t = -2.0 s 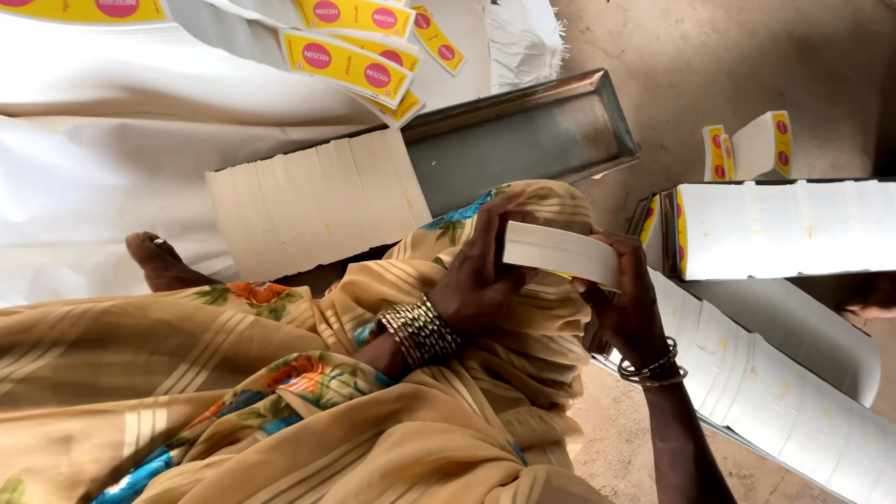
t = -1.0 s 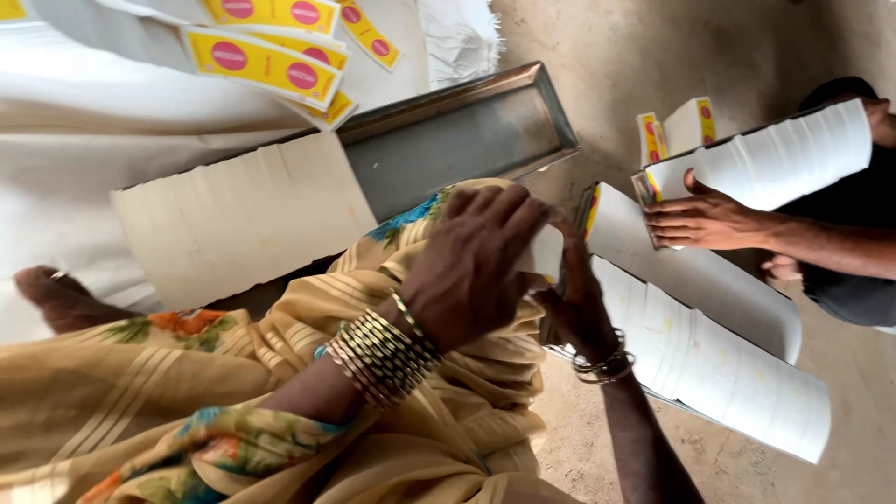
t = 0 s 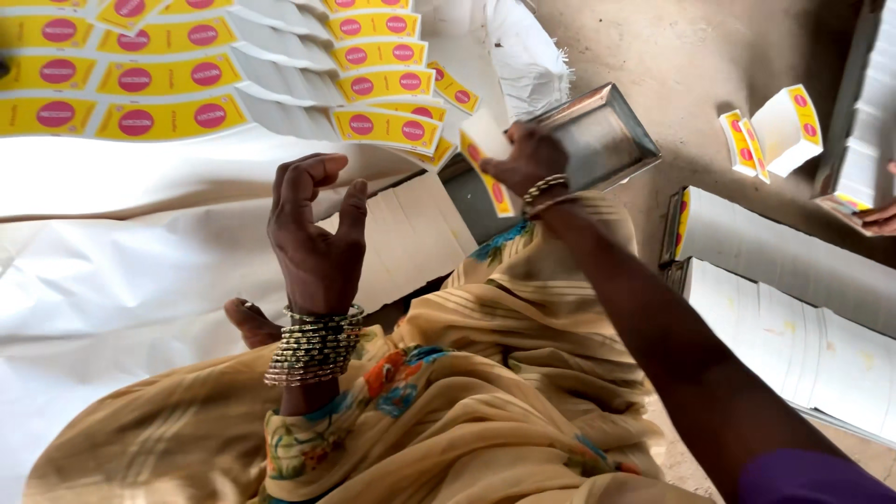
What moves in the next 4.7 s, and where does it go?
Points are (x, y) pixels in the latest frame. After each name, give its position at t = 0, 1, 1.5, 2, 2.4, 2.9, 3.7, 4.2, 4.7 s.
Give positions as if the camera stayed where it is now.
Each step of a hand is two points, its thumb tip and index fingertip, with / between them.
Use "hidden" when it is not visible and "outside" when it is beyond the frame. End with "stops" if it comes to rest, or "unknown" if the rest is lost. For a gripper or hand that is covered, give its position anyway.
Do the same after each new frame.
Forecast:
thick stack of yellow paper cup blanks: (486, 164) (462, 206) (470, 212) (477, 224) (479, 225) (478, 215) hidden hidden hidden
thin bunch of yellow paper cup blanks: (388, 127) (388, 127) (388, 127) (388, 127) (388, 127) (388, 127) (388, 152) (376, 147) (383, 140)
left hand: (364, 188)/(344, 165) (389, 221)/(380, 214) (453, 209)/(431, 180) (458, 205)/(430, 177) (468, 217)/(435, 171) (476, 231)/(439, 186) (406, 155)/(414, 154) (405, 149)/(418, 153) (401, 128)/(415, 129)
right hand: (482, 168)/(507, 146) (452, 214)/(481, 201) (463, 231)/(478, 209) (459, 200)/(475, 175) (464, 200)/(476, 177) (472, 214)/(485, 191) (392, 110)/(421, 110) (362, 105)/(399, 107) (344, 97)/(395, 110)

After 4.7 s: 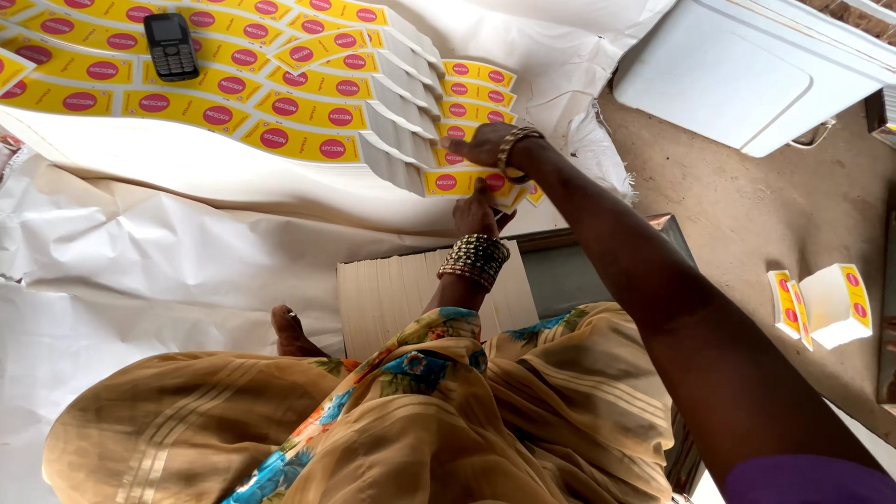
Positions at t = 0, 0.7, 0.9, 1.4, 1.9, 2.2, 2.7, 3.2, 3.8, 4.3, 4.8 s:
thin bunch of yellow paper cup blanks: (469, 183) (469, 179) (470, 177) (522, 178) (472, 246) (468, 242) (453, 248) (456, 246) (520, 294) (501, 245) (657, 313)
single yellow paper cup blank: (535, 193) (535, 193) (535, 193) (535, 193) (535, 193) (530, 153) (592, 113) (498, 252) (554, 244) (515, 247) hidden
left hand: (479, 176)/(488, 180) (429, 140)/(430, 115) (433, 147)/(435, 120) (488, 215)/(463, 207) (445, 245)/(459, 241) (446, 251)/(458, 248) (431, 251)/(443, 247) (449, 240)/(462, 237) (506, 302)/(518, 296) (497, 256)/(497, 260) (596, 324)/(589, 313)
right hand: (439, 137)/(477, 158) (444, 178)/(463, 154) (449, 161)/(470, 157) (531, 149)/(517, 190) (549, 164)/(558, 172) (519, 187)/(544, 166) (586, 126)/(584, 131) (500, 265)/(490, 263) (545, 272)/(543, 266) (504, 268)/(489, 268) (628, 332)/(654, 301)

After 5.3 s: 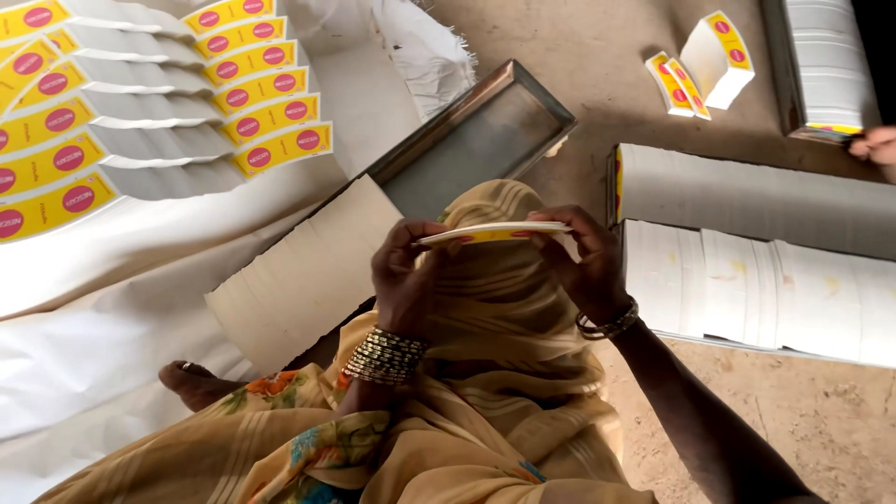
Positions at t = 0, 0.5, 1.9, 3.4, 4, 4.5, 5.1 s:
thin bunch of yellow paper cup blanks: (494, 231) (508, 244) (503, 224) (501, 225) (502, 229) (511, 227) (488, 233)
left hand: (454, 241)/(442, 231) (485, 260)/(464, 216) (485, 245)/(468, 215) (476, 240)/(464, 223) (457, 243)/(461, 228) (481, 236)/(478, 227) (445, 245)/(444, 235)
right hand: (535, 240)/(537, 219) (530, 255)/(557, 199) (523, 252)/(552, 193) (516, 228)/(522, 214) (538, 230)/(556, 196) (536, 225)/(543, 214) (524, 229)/(530, 220)

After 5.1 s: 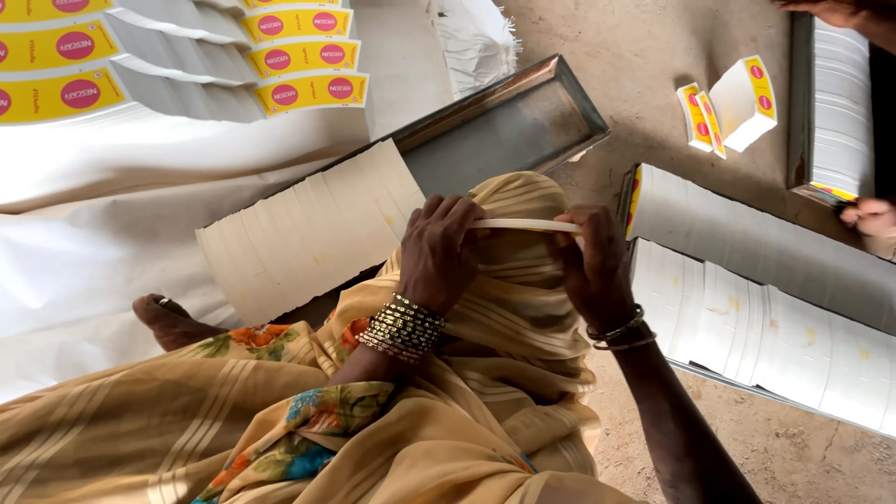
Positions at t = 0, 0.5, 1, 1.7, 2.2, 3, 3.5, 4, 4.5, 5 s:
thin bunch of yellow paper cup blanks: (521, 225) (517, 233) (446, 150) (429, 186) hidden hidden hidden hidden hidden hidden
left hand: (476, 228)/(478, 217) (479, 226)/(477, 215) (291, 191)/(271, 171) (269, 189)/(261, 178) (465, 275)/(445, 230) (286, 39)/(269, 31) outside outside outside outside
right hand: (556, 229)/(565, 222) (554, 266)/(562, 227) (463, 145)/(471, 146) (428, 191)/(441, 192) (432, 173)/(439, 161) (386, 58)/(395, 58) outside outside (345, 118)/(344, 76) (337, 108)/(332, 70)

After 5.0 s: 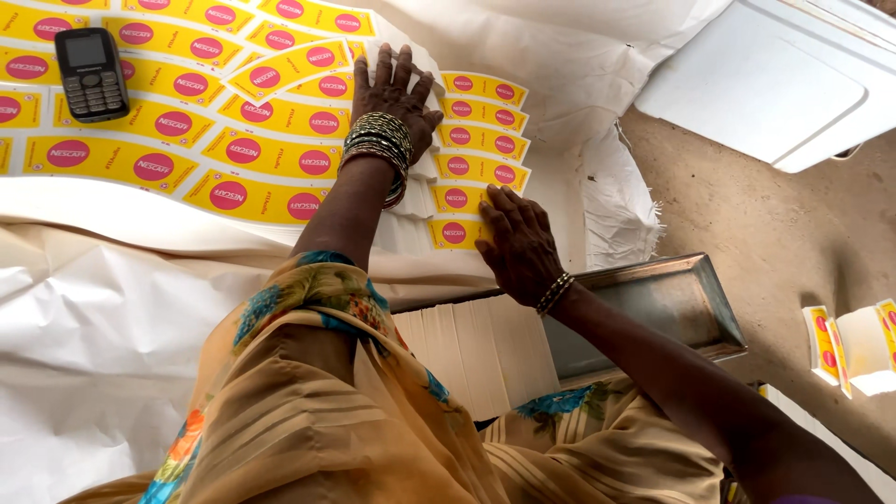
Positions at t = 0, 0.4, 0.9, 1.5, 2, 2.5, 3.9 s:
stack of yellow paper cup blanks: (484, 87) (484, 87) (484, 70) (479, 72) (521, 148) (568, 233) (712, 435)
left hand: (441, 113)/(427, 69) (443, 109)/(432, 64) (442, 108)/(430, 61) (442, 108)/(429, 54) (436, 109)/(427, 60) (448, 102)/(430, 55) (654, 428)/(654, 407)
right hand: (482, 238)/(487, 203) (485, 93)/(474, 87) (467, 17)/(489, 39) (450, 42)/(473, 54) (501, 68)/(528, 56) (572, 217)/(569, 192) (798, 448)/(748, 386)

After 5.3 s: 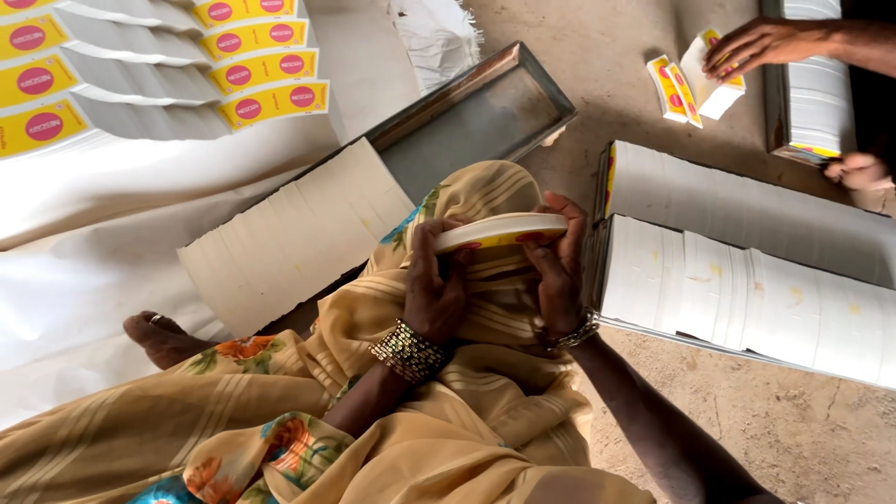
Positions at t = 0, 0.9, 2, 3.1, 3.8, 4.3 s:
stack of yellow paper cup blanks: (501, 231) (502, 238) (498, 244) (504, 244) (424, 150) (418, 186)
left hand: (467, 248)/(455, 226) (468, 260)/(476, 225) (460, 265)/(463, 235) (474, 255)/(468, 227) (341, 260)/(335, 252) (338, 262)/(335, 258)
right hand: (529, 241)/(554, 197) (514, 250)/(519, 203) (539, 253)/(540, 229) (546, 264)/(546, 236) (433, 154)/(446, 149) (416, 201)/(434, 196)

